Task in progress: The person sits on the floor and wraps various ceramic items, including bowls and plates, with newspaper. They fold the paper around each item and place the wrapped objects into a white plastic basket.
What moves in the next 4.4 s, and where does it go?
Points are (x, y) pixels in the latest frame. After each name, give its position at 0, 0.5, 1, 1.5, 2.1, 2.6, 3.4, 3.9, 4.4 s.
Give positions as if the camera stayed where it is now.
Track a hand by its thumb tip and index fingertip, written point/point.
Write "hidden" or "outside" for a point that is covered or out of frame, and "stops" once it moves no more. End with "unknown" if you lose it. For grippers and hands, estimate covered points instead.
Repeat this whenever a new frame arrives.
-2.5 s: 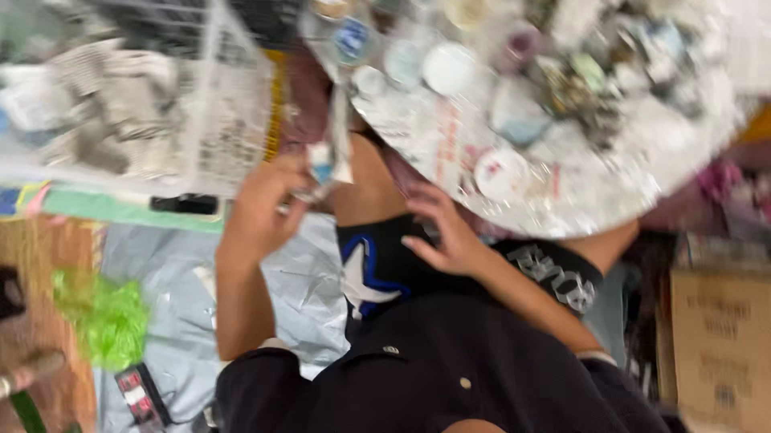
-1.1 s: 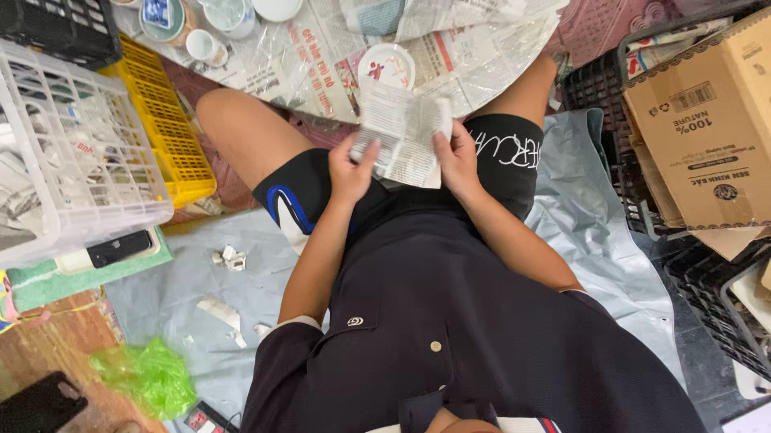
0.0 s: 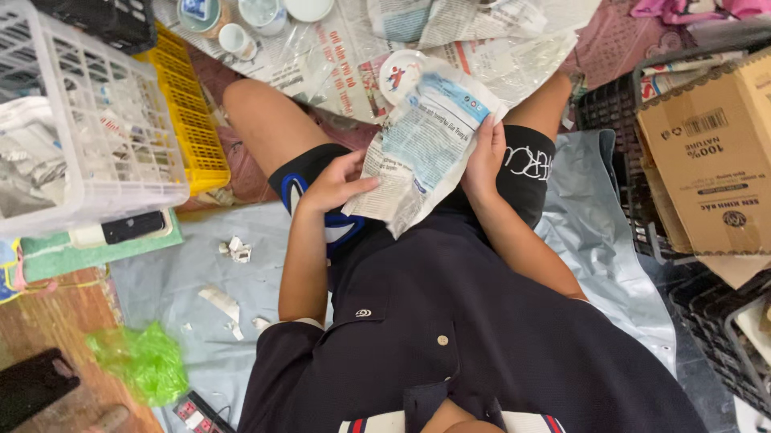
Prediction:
newspaper sheet with blue print: (422, 147) (310, 179) (319, 174) (316, 179) (331, 165) (321, 178) (273, 163) (262, 172) (283, 174)
small white plate with red and blue design: (404, 76) (404, 76) (404, 76) (404, 76) (404, 76) (419, 82) (356, 125) (294, 166) (292, 167)
left hand: (372, 180)/(376, 156) (263, 191)/(244, 181) (278, 200)/(257, 178) (262, 172)/(251, 176) (328, 175)/(295, 140) (335, 170)/(295, 135) (346, 187)/(335, 157) (243, 204)/(216, 194) (249, 180)/(243, 180)
right hand: (491, 119)/(476, 108) (382, 147)/(374, 148) (379, 152)/(371, 157) (374, 159)/(369, 161) (393, 142)/(390, 136) (414, 108)/(420, 98) (370, 142)/(371, 134) (314, 160)/(303, 149) (310, 162)/(303, 145)

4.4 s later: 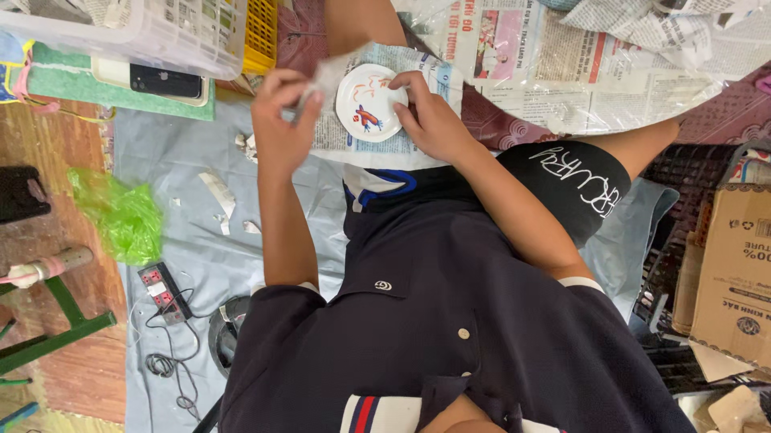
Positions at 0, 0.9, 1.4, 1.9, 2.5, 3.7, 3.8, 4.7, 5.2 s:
newspaper sheet with blue print: (361, 108) (399, 116) (376, 106) (377, 114) (377, 117) (378, 108) (381, 104) (371, 106) (374, 85)
small white plate with red and blue design: (371, 102) (391, 110) hidden hidden hidden hidden hidden hidden hidden
left hand: (323, 100)/(315, 97) (388, 156)/(386, 112) (365, 137)/(363, 121) (379, 83)/(379, 68) (375, 80)/(373, 71) (366, 101)/(379, 82) (366, 104)/(383, 81) (361, 129)/(360, 131) (377, 141)/(375, 117)
right hand: (396, 106)/(397, 82) (447, 103)/(432, 94) (375, 161)/(374, 106) (368, 166)/(370, 110) (381, 153)/(381, 104) (384, 168)/(372, 118) (383, 166)/(374, 115) (381, 153)/(373, 119) (384, 133)/(377, 106)

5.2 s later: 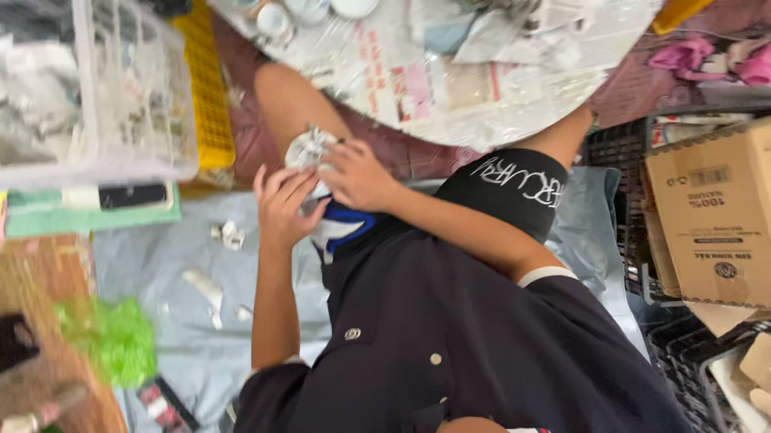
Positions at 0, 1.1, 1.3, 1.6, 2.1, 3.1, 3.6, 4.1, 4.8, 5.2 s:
newspaper sheet with blue print: (311, 154) outside outside outside hidden hidden hidden hidden hidden hidden
small folded newspaper piece: hidden hidden hidden hidden hidden hidden hidden (208, 99) (460, 205) (459, 190)
left hand: (324, 198)/(316, 179) (465, 8)/outside (467, 20)/outside (457, 13)/outside (445, 10)/outside unknown
right hand: (330, 191)/(318, 169) outside outside outside outside (196, 204)/(173, 163) (217, 210)/(196, 175) (360, 176)/(350, 150) (483, 198)/(438, 166) (471, 193)/(444, 169)

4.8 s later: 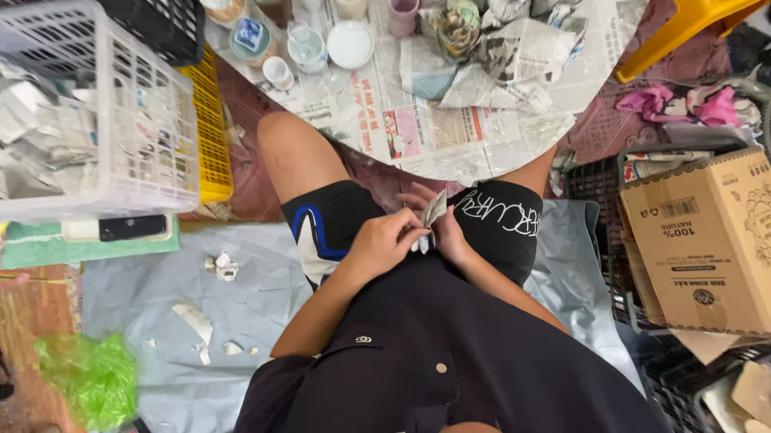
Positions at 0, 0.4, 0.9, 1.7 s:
small folded newspaper piece: (432, 216) (432, 205) (415, 203) (421, 198)
left hand: (425, 233)/(417, 228) (442, 238)/(429, 230) (425, 229)/(423, 198) (394, 214)/(388, 188)
right hand: (453, 209)/(413, 185) (445, 208)/(421, 189) (415, 241)/(411, 208) (442, 199)/(448, 193)

